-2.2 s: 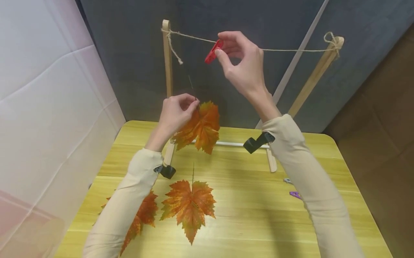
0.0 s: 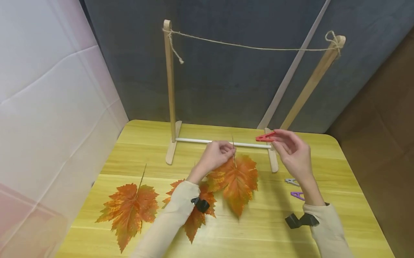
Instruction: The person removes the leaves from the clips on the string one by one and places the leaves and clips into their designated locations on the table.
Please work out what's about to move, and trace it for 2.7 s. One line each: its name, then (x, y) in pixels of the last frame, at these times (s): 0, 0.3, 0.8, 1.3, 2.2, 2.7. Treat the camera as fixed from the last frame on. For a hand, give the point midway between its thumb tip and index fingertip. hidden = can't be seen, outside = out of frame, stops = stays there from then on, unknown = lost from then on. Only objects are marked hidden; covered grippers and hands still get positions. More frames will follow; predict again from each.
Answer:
orange maple leaf: (236, 181) (240, 190) (245, 198) (249, 203) stops
red clothespin: (266, 138) (272, 148) (281, 167) (294, 188) (303, 207) (302, 209)
left hand: (226, 151) (231, 159) (237, 168) (241, 173) stops
right hand: (263, 138) (269, 148) (278, 166) (292, 190) (298, 206) (298, 208)

